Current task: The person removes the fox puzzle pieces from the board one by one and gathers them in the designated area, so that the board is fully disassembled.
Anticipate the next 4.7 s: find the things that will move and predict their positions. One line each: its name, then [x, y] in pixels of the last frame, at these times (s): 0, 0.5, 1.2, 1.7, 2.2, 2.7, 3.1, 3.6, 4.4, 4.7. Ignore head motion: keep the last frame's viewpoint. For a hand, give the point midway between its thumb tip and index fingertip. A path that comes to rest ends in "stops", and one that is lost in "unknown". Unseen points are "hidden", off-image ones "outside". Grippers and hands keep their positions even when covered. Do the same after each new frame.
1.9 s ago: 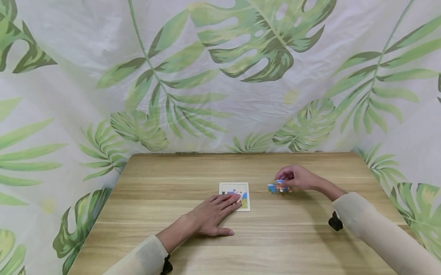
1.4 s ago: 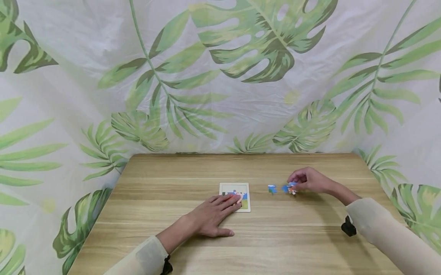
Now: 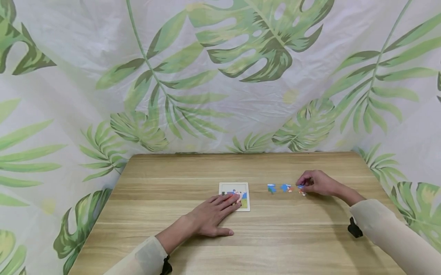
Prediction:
right hand: [290, 187] [289, 185] [266, 179] [249, 179] [235, 183] [224, 186] [220, 189] stops

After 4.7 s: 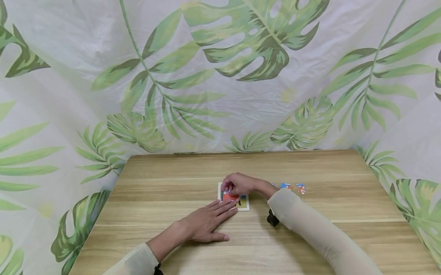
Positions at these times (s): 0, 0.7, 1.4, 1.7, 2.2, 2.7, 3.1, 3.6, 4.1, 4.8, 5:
dark green and orange edge puzzle piece: [225, 196] [226, 196] [226, 194] [227, 194] [233, 192] [242, 192] [249, 194] [261, 196] [269, 198] [273, 199] [274, 199]
right hand: [219, 192] [218, 192] [218, 190] [218, 189] [225, 188] [233, 189] [241, 190] [251, 192] [259, 194] [265, 196] [265, 196]

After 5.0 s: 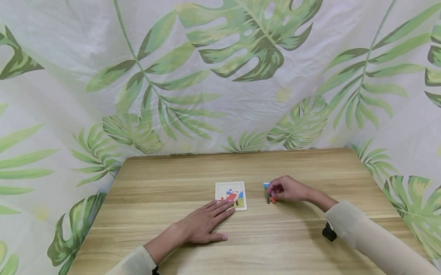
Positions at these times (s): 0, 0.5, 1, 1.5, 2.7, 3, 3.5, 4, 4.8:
right hand: [262, 195] [262, 195] [262, 195] [253, 192] [225, 189] stops

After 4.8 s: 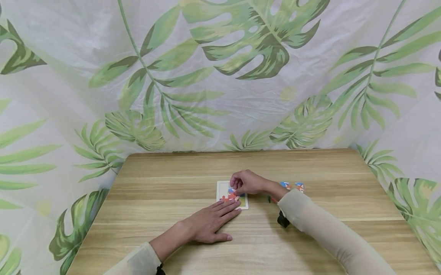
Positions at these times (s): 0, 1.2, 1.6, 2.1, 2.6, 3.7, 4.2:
orange and blue center puzzle piece: [232, 194] [238, 191] [248, 192] [261, 195] [275, 197] [288, 198] [289, 199]
right hand: [226, 190] [231, 185] [240, 186] [252, 189] [267, 191] [279, 193] [278, 193]

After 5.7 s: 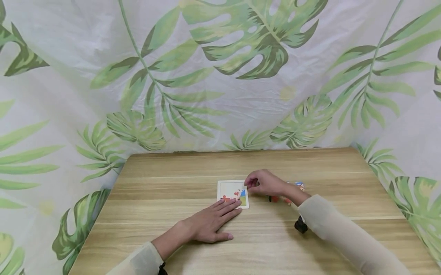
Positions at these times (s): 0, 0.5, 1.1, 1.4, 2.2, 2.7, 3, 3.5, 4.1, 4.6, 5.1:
white and blue edge puzzle piece: [240, 193] [240, 193] [241, 193] [241, 193] [240, 192] [240, 193] [240, 192] [241, 191] [247, 188] [259, 190] [272, 192]
right hand: [239, 188] [232, 189] [231, 192] [232, 192] [232, 192] [232, 192] [232, 191] [232, 188] [238, 185] [248, 188] [262, 190]

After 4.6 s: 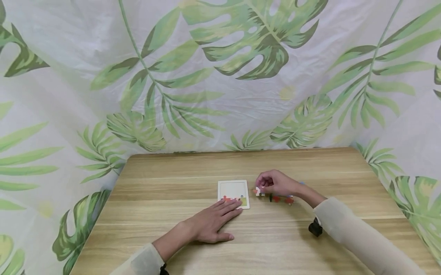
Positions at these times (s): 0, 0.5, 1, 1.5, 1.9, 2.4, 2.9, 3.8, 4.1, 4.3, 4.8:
white and blue edge puzzle piece: [259, 190] [272, 192] [285, 193] [295, 194] [301, 196] [304, 196] [304, 197] [304, 200] [304, 200] [304, 200] hidden
right hand: [249, 188] [263, 190] [275, 191] [285, 192] [291, 194] [293, 195] [293, 195] [288, 190] [275, 187] [266, 186] [244, 185]

